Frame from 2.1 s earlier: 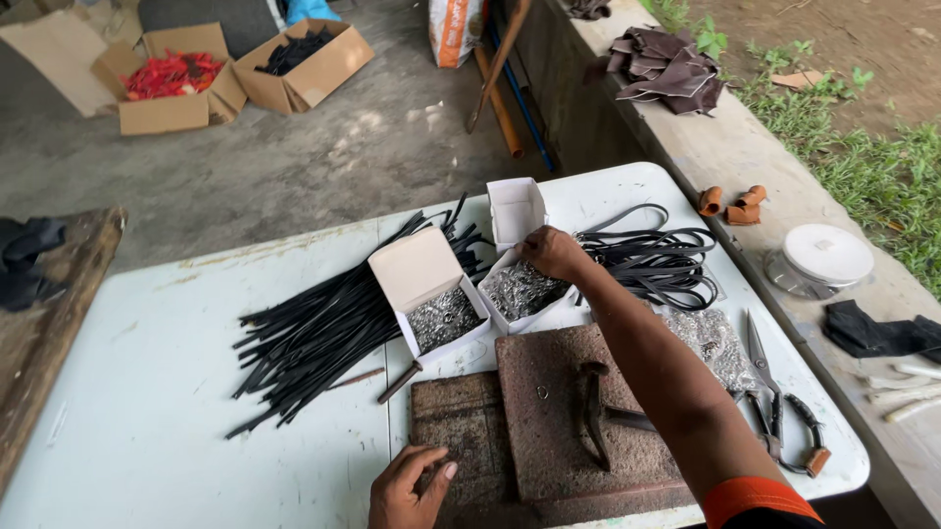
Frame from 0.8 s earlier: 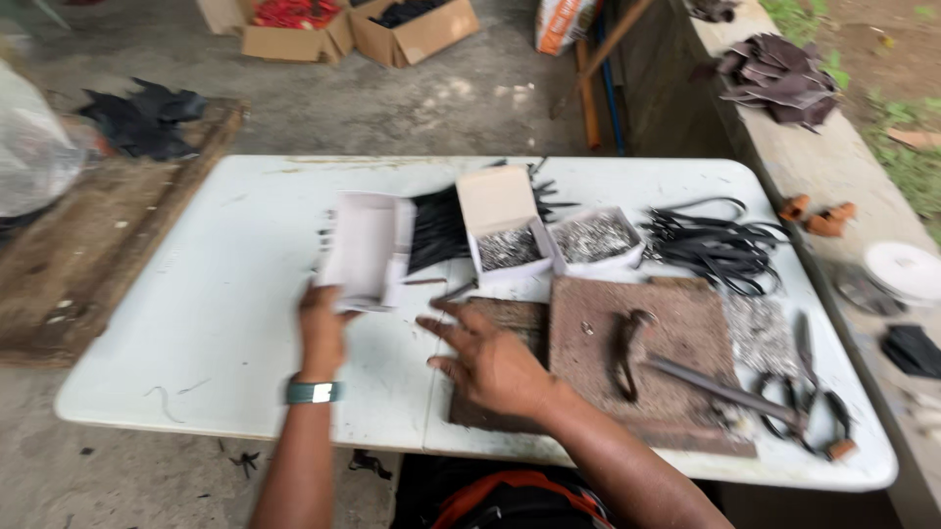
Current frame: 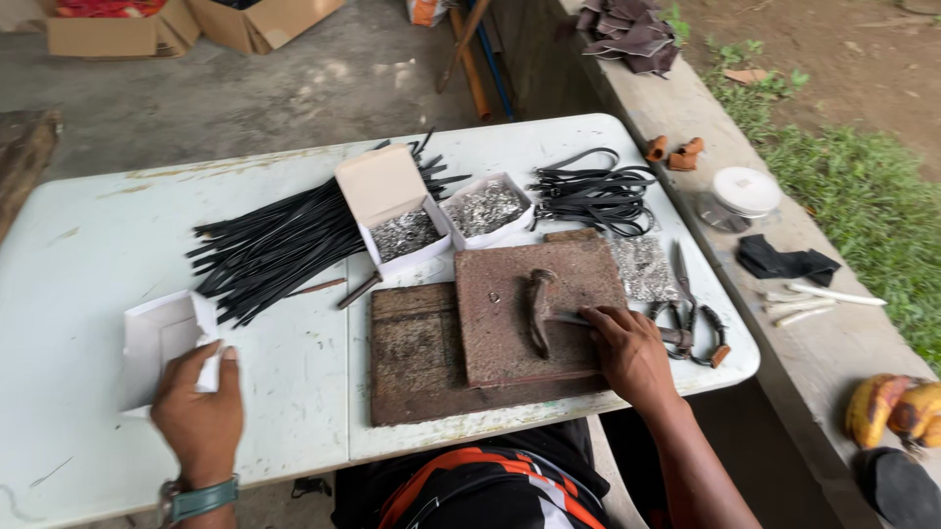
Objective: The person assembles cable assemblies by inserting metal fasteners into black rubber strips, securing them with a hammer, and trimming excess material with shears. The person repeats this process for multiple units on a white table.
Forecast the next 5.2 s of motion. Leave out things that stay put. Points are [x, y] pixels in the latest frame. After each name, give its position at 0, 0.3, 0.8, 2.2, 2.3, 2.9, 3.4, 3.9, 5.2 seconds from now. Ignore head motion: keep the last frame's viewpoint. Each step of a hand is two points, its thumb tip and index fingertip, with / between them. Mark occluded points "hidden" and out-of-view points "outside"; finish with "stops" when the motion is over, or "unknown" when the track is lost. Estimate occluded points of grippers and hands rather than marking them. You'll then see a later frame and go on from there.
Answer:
metal hammer: [588, 322] [593, 326] [597, 306] [656, 293] [656, 293] [656, 293] [616, 290] [605, 306] [627, 298]
thin copper-colored hole punch: [315, 287] [315, 287] [315, 287] [315, 287] [315, 287] [315, 287] [315, 287] [315, 287] [356, 309]
black rubber strip: hidden hidden hidden [546, 330] [539, 311] [531, 245] [530, 261] [530, 261] [525, 247]
small bunch of black rubber strips: hidden hidden hidden [569, 330] [555, 319] [536, 251] [538, 270] [538, 270] [537, 257]
left hand: [230, 354]/[218, 350] [305, 308]/[297, 303] [332, 248]/[327, 244] [486, 252]/[488, 250] [516, 260]/[509, 249] [535, 248]/[534, 238] [515, 317]/[525, 292] [511, 344]/[512, 319] [362, 311]/[361, 304]
right hand: [594, 332]/[586, 308] [605, 336]/[595, 316] [586, 311]/[585, 295] [546, 229]/[504, 247] [518, 285]/[505, 303] [544, 327]/[555, 288] [608, 313]/[611, 279] [614, 312]/[606, 296] [538, 352]/[532, 334]

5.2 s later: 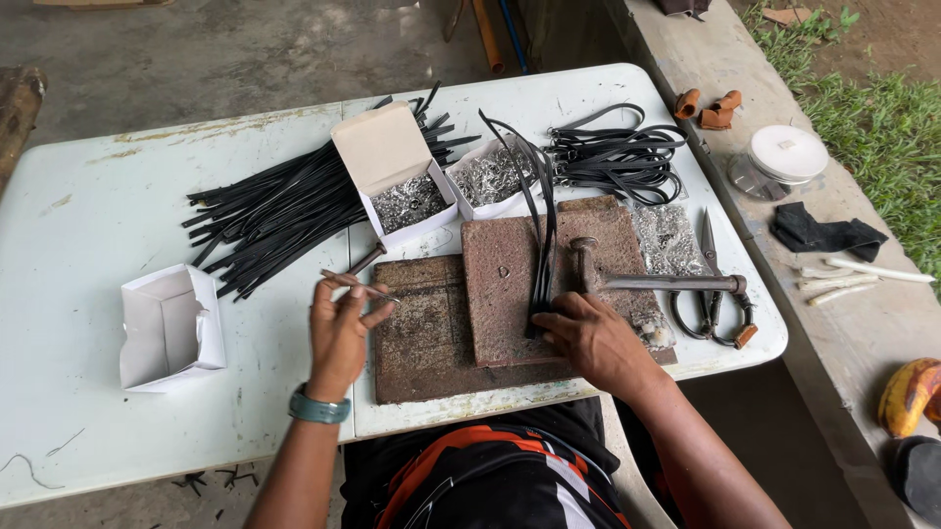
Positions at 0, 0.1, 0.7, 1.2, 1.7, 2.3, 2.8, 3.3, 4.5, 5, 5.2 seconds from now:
metal hammer: [644, 282] [644, 282] [646, 272] [708, 230] [794, 189] [738, 176] [644, 295] [654, 293] [654, 293] [637, 287] [640, 283]
thin copper-colored hole punch: [357, 285] [378, 291] [527, 289] [530, 299] [540, 304] [541, 304] [518, 289] [505, 303] [549, 269] [551, 279] [554, 280]
left hand: [363, 288]/[362, 280] [389, 294]/[384, 286] [538, 307]/[527, 303] [539, 308]/[530, 305] [543, 322]/[534, 317] [542, 323]/[538, 316] [534, 309]/[526, 309] [526, 321]/[529, 311] [562, 286]/[550, 282] [560, 296]/[549, 294] [559, 296]/[549, 294]
right hand: [547, 335]/[541, 316] [548, 330]/[545, 318] [658, 284]/[668, 274] [685, 268]/[696, 277] [730, 221]/[743, 208] [724, 208]/[718, 181] [629, 305]/[616, 273] [547, 314]/[537, 321] [577, 332]/[575, 317] [644, 305]/[646, 277] [651, 296]/[651, 277]

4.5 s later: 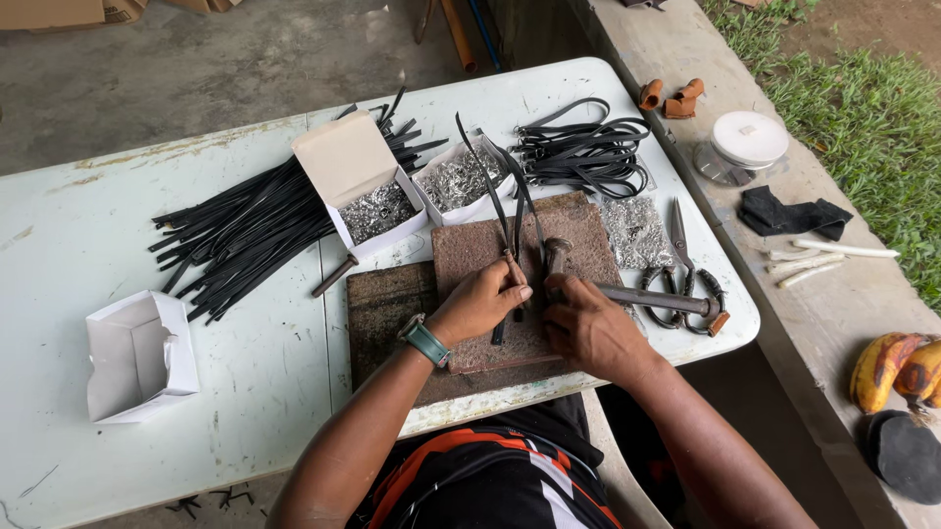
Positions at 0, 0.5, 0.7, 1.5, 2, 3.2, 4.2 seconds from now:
metal hammer: [620, 294] [601, 287] [606, 282] [815, 130] [703, 219] [626, 246] [606, 302]
thin copper-colored hole punch: [516, 273] [517, 283] [520, 284] [530, 296] [520, 270] [538, 319] [261, 287]
small bunch of black rubber strips: [523, 228] [520, 228] [525, 227] [526, 229] [525, 226] [519, 238] [519, 247]
left hand: [529, 290]/[518, 286] [528, 300]/[518, 298] [527, 300]/[518, 298] [520, 321]/[524, 314] [532, 290]/[516, 283] [552, 319]/[539, 317] [310, 288]/[305, 297]
right hand: [545, 336]/[543, 321] [611, 304]/[611, 276] [618, 294]/[618, 274] [758, 187]/[770, 174] [691, 259]/[712, 246] [669, 268]/[654, 247] [618, 313]/[610, 272]

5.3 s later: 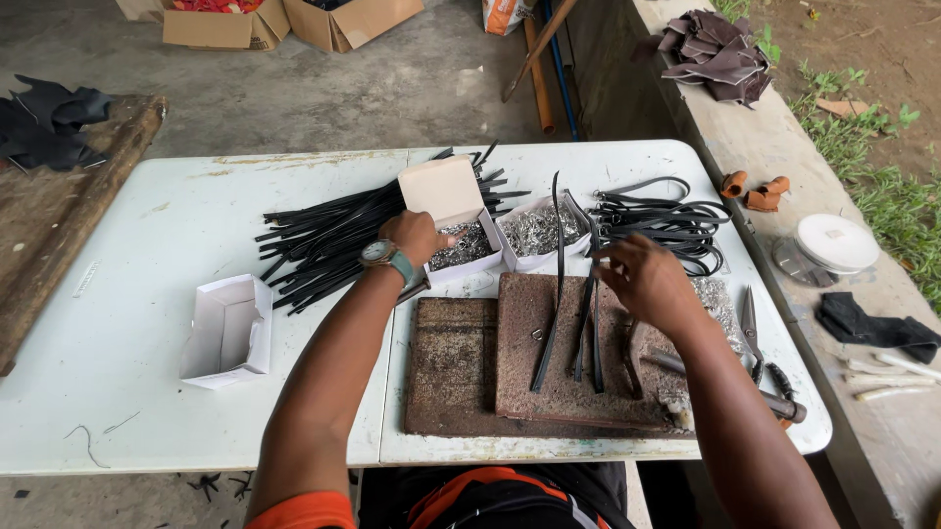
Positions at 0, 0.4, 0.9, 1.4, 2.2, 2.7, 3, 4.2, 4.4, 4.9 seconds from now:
thin copper-colored hole punch: [448, 241] [490, 241] stops
black rubber strip: [560, 279] [560, 279] [560, 279] [560, 279] [572, 277] [587, 276] [593, 272] [584, 285] stops
left hand: [454, 247]/[429, 240] [427, 293]/[408, 297] [474, 361]/[466, 363] [549, 355]/[544, 357] [569, 362]/[558, 364] [565, 364]/[564, 360] [554, 343]/[557, 337] [597, 350]/[603, 341] [609, 359]/[619, 346] [636, 352]/[637, 345]
right hand: [594, 268]/[597, 256] [663, 250]/[664, 238] [728, 311]/[725, 308] [711, 306]/[717, 310] [723, 305]/[720, 303] [725, 295]/[721, 292] [730, 295]/[727, 289] [619, 368]/[614, 362] [625, 371]/[619, 363] [643, 385]/[632, 373]

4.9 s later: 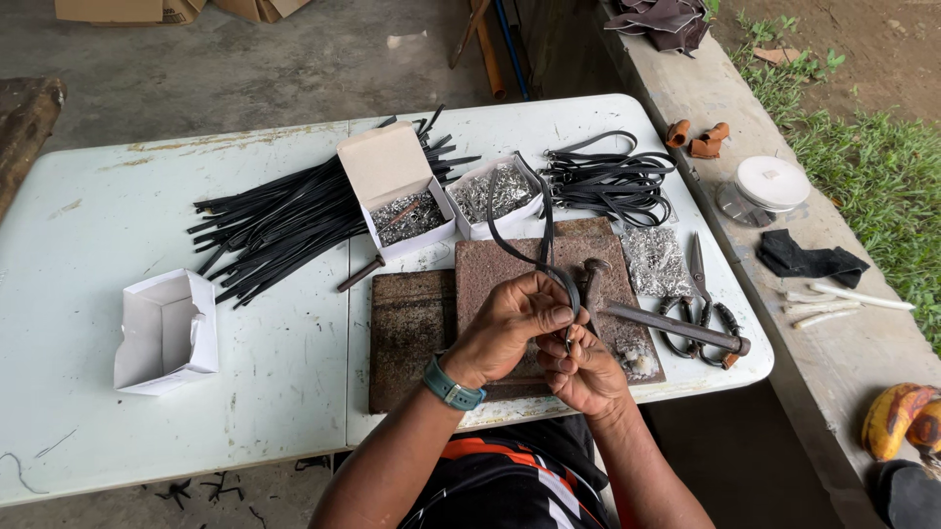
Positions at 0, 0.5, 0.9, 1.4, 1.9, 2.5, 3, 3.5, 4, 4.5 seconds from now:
black rubber strip: [512, 250] [482, 282] [474, 277] [476, 289] [454, 287] [581, 307] [566, 299] [598, 283] [606, 286] [618, 280]
small metal D-ring: [496, 300] [496, 300] [496, 300] [496, 300] [496, 300] [496, 300] [496, 300] [499, 300] [503, 298] [520, 310]
left hand: [563, 312]/[565, 305] [564, 313]/[554, 309] [548, 309]/[538, 314] [549, 339]/[544, 337] [531, 348]/[544, 333] [424, 271]/[430, 257] [521, 356]/[516, 361] [485, 300]/[500, 290] [495, 303]/[494, 302] [515, 308]/[518, 302]
right hand: [578, 344]/[568, 334] [567, 331]/[565, 327] [554, 339]/[556, 334] [543, 345]/[546, 336] [529, 364]/[524, 358] [707, 387]/[716, 381] [525, 347]/[521, 338] [554, 313]/[554, 303] [559, 315]/[560, 304] [568, 306]/[569, 295]

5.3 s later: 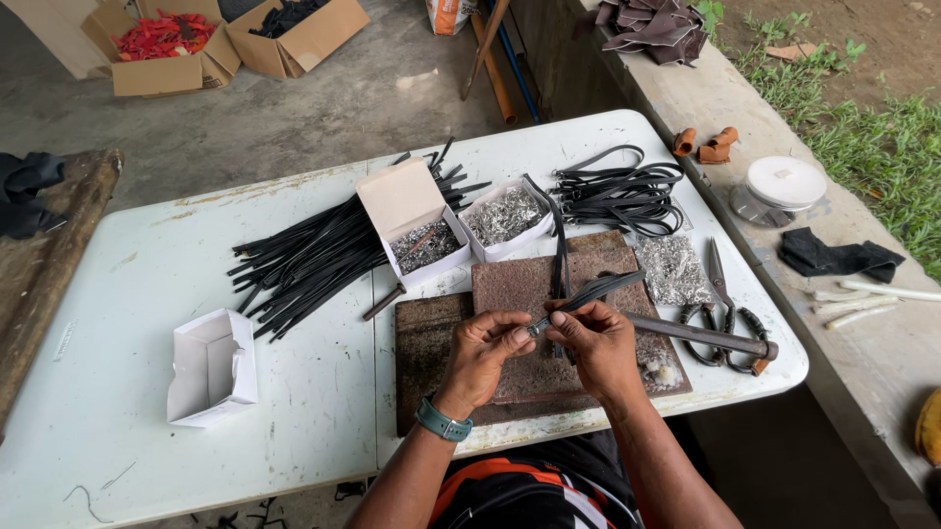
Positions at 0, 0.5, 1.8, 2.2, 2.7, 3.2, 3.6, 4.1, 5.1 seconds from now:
black rubber strip: [593, 294] [580, 296] [587, 283] [553, 289] [556, 297] [563, 307] [585, 315] [605, 314] [595, 327]
small metal D-ring: [532, 331] [532, 331] [516, 333] [520, 335] [516, 325] [527, 346] [526, 349] [530, 344] [525, 336]
left hand: [522, 333]/[526, 320] [525, 338]/[527, 322] [516, 343]/[512, 335] [518, 345]/[507, 334] [513, 335]/[511, 328] [524, 353]/[527, 341] [522, 354]/[526, 339] [527, 350]/[523, 343] [524, 343]/[521, 335]
right hand: [561, 317]/[560, 311] [556, 319]/[553, 311] [542, 329]/[541, 323] [527, 341]/[528, 330] [540, 341]/[544, 328] [537, 356]/[541, 342] [534, 357]/[541, 346] [538, 354]/[559, 343] [539, 337]/[543, 328]

